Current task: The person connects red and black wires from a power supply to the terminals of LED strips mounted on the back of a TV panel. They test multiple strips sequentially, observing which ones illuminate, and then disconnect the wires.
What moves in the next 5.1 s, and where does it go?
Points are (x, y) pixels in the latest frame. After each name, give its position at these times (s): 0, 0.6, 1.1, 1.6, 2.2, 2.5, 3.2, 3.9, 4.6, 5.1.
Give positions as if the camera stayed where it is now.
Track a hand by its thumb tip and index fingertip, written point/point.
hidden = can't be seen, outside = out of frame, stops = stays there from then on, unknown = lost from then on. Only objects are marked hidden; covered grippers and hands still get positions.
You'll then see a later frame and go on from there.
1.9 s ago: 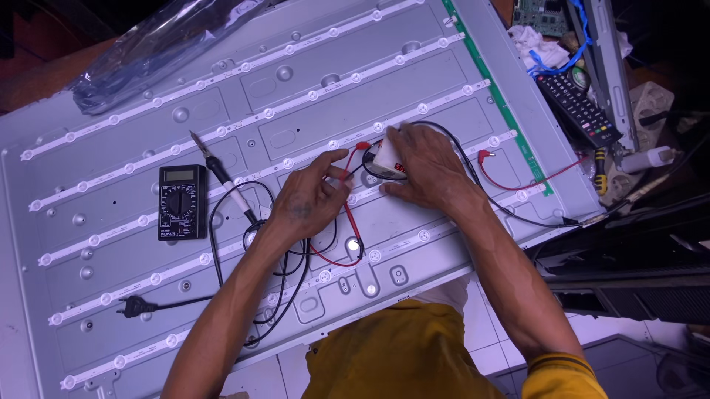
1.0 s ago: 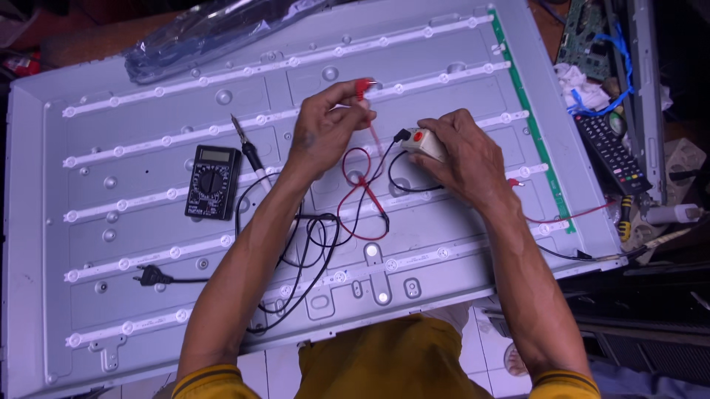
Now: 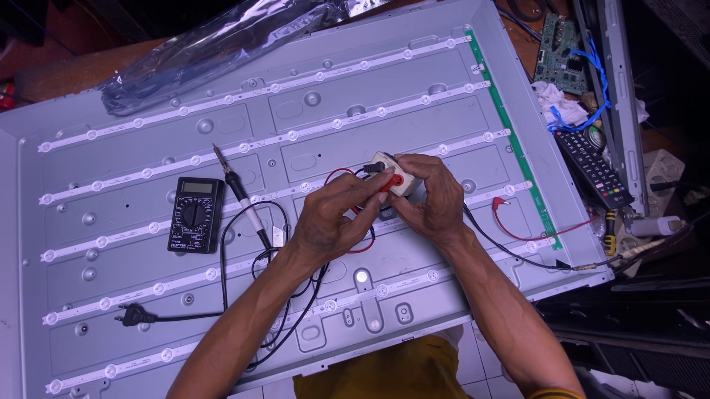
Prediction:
white power supply box with red display: (399, 181) (401, 178) (404, 180) (409, 175) (401, 182) (398, 184) (389, 198) (377, 215) (487, 156) (506, 160)
red test lead with probe: (361, 242) (362, 242) (367, 240) (338, 184) (367, 237) (367, 237) (357, 238) (335, 201) (361, 176) (302, 133)
black test lead with probe: hidden hidden hidden hidden hidden hidden hidden hidden (377, 176) (315, 142)
left hand: (382, 197)/(391, 175) (370, 197)/(390, 176) (376, 198)/(396, 179) (388, 202)/(406, 179) (380, 188)/(383, 157) (384, 192)/(384, 163) (366, 190)/(376, 167) (358, 208)/(356, 163) (355, 189)/(363, 177) (281, 136)/(287, 125)
right hand: (383, 188)/(401, 165) (383, 188)/(398, 167) (385, 189)/(400, 167) (397, 183)/(406, 165) (382, 187)/(397, 162) (381, 190)/(399, 169) (380, 205)/(392, 174) (374, 207)/(381, 157) (482, 130)/(494, 91) (490, 130)/(508, 101)

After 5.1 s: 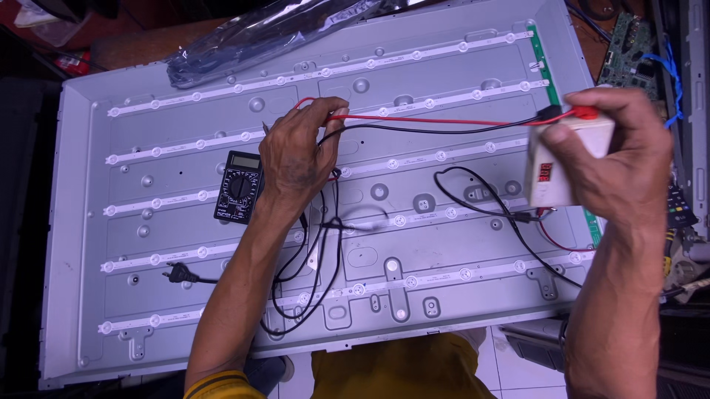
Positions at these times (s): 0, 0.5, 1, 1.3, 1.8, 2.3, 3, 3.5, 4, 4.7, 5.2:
white power supply box with red display: (566, 162) (644, 165) (537, 196) (494, 216) (442, 231) (437, 227) (440, 221) stops
red test lead with probe: (355, 116) (359, 106) (357, 242) (355, 235) (374, 263) (347, 242) (368, 263) (346, 263) (359, 219) (344, 232) (335, 250)
black test lead with probe: (366, 126) (370, 129) (367, 233) (350, 224) (329, 186) (323, 236) (323, 236) (323, 236) (356, 195) (334, 254) (338, 253)
left hand: (335, 117)/(342, 107) (346, 112)/(353, 121) (290, 260)/(377, 162) (419, 281)/(407, 149) (401, 235)/(389, 227) (407, 271)/(402, 266) (417, 287)/(423, 283) (406, 282)/(418, 279) (370, 230)/(329, 187) (352, 233)/(355, 213) (352, 234)/(344, 219)
right hand: (551, 129)/(575, 100) (682, 120)/(694, 86) (511, 167)/(525, 147) (465, 196)/(468, 176) (409, 219)/(410, 199) (403, 215)/(412, 192) (361, 226)/(359, 212) (355, 262)/(347, 261) (387, 231)/(383, 223) (363, 229)/(351, 202) (356, 223)/(353, 211)

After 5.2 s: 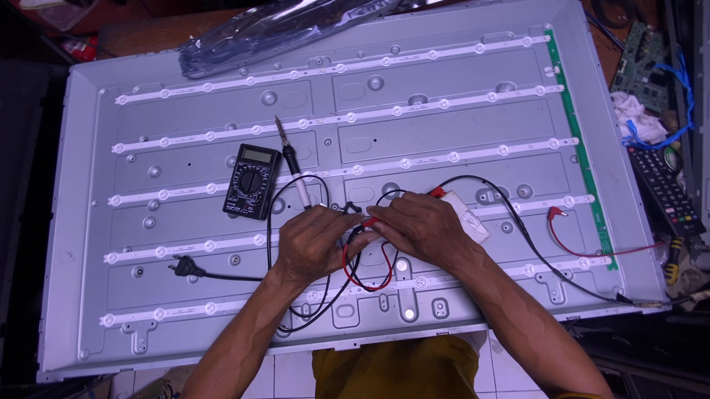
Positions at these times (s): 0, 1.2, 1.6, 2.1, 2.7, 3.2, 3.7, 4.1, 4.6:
red test lead with probe: (353, 249) (370, 246) (354, 245) (341, 271) (353, 284) (332, 274) (369, 275) (413, 271) (449, 241)
black test lead with probe: (357, 253) (379, 252) (364, 257) (397, 247) (449, 272) (446, 250) (485, 262) (575, 282) (501, 284)
left hand: (371, 234)/(363, 218) (374, 243)/(386, 225) (369, 237)/(374, 229) (350, 229)/(366, 214) (338, 246)/(365, 224) (345, 219)/(326, 224) (369, 219)/(379, 204) (434, 214)/(444, 202) (458, 217)/(467, 201)
right hand: (374, 223)/(371, 210) (384, 237)/(364, 205) (381, 228)/(367, 185) (402, 212)/(392, 200) (399, 224)/(386, 213) (411, 194)/(406, 178) (441, 203)/(433, 182) (573, 207)/(561, 182) (460, 264)/(478, 196)

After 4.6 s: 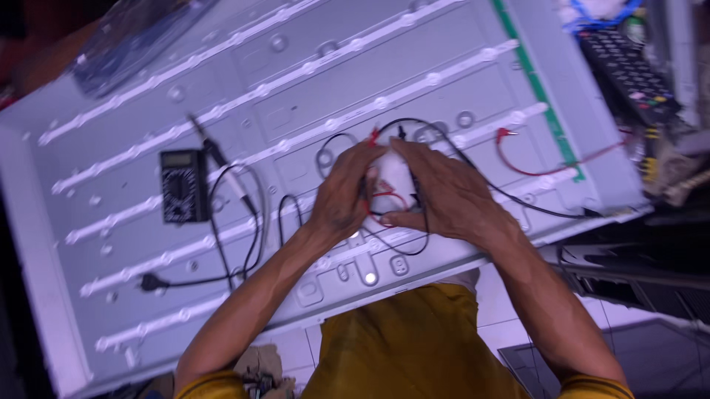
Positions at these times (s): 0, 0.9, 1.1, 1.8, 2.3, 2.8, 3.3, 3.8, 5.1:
red test lead with probe: (372, 199) (496, 190) (533, 187) (524, 197) (522, 193) (520, 193) (520, 193) (521, 192) (523, 199)
black test lead with probe: (426, 233) (559, 239) (580, 240) (576, 240) (577, 237) stops
left hand: (374, 172)/(383, 150) (538, 160)/(569, 141) (587, 144)/(613, 138) (581, 161)/(576, 164) (584, 157)/(575, 162) (583, 157)/(576, 162) (583, 155)/(577, 162) (581, 156)/(575, 163) (577, 157)/(567, 166)
right hand: (388, 221)/(392, 142) (573, 167)/(565, 147) (637, 173)/(619, 160) (612, 189)/(606, 179) (606, 188)/(599, 180) (607, 188)/(599, 180) (605, 185)/(598, 178) (605, 185)/(597, 178) (608, 186)/(597, 184)

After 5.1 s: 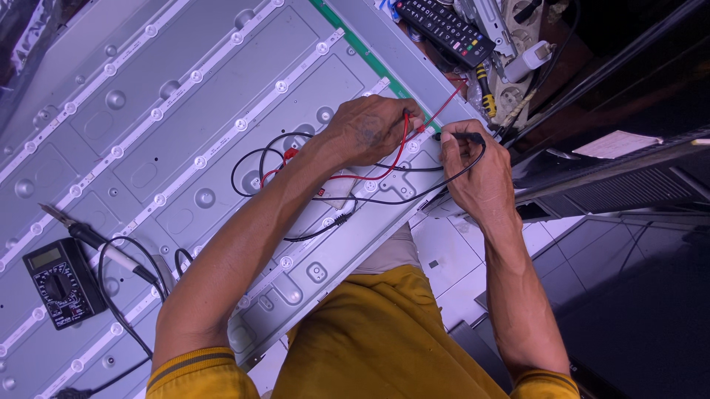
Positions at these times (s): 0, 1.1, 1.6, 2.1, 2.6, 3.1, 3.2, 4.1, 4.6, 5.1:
red test lead with probe: (389, 170) (393, 166) (400, 164) (407, 166) (403, 169) (414, 169) (414, 170) (401, 168) (348, 148) (356, 142)
black test lead with probe: (440, 185) (435, 186) (435, 181) (437, 177) (428, 182) (432, 179) (434, 179) (426, 180) (401, 165) (410, 161)
left hand: (414, 117)/(413, 127) (412, 118)/(415, 125) (404, 120)/(409, 129) (411, 122)/(411, 126) (408, 125)/(407, 125) (412, 130)/(408, 135) (411, 130)/(407, 134) (403, 126)/(408, 126) (338, 83)/(348, 82) (353, 76)/(362, 74)
right hand: (448, 133)/(442, 134) (439, 134)/(438, 134) (442, 130)/(437, 126) (439, 128)/(439, 124) (439, 133)/(431, 125) (436, 128)/(435, 125) (438, 130)/(435, 126) (433, 127)/(431, 121) (385, 87)/(382, 82) (396, 89)/(392, 84)

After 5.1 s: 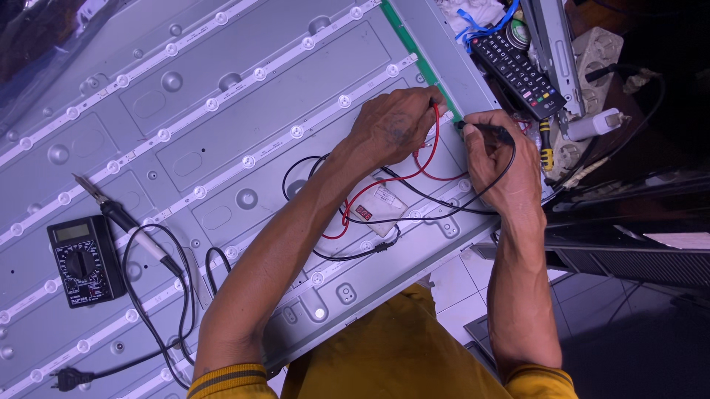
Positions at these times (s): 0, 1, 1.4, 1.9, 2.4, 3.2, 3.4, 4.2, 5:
red test lead with probe: (419, 172) (423, 173) (424, 172) (422, 171) (436, 162) (420, 165) (393, 140) (386, 119) (388, 120)
black test lead with probe: (472, 202) (467, 198) (467, 198) (470, 198) (472, 192) (461, 193) (450, 177) (446, 141) (446, 139)
left hand: (434, 109)/(439, 106) (440, 109)/(434, 116) (438, 110)/(430, 122) (438, 108)/(431, 117) (442, 105)/(433, 106) (426, 99)/(432, 111) (391, 63)/(400, 69) (389, 48)/(398, 48) (391, 49)/(397, 50)
right hand: (473, 130)/(468, 123) (465, 127)/(462, 122) (464, 127)/(461, 121) (464, 131)/(459, 123) (464, 127)/(462, 118) (459, 122)/(458, 118) (444, 89)/(443, 83) (423, 65)/(418, 56) (423, 63)/(416, 56)

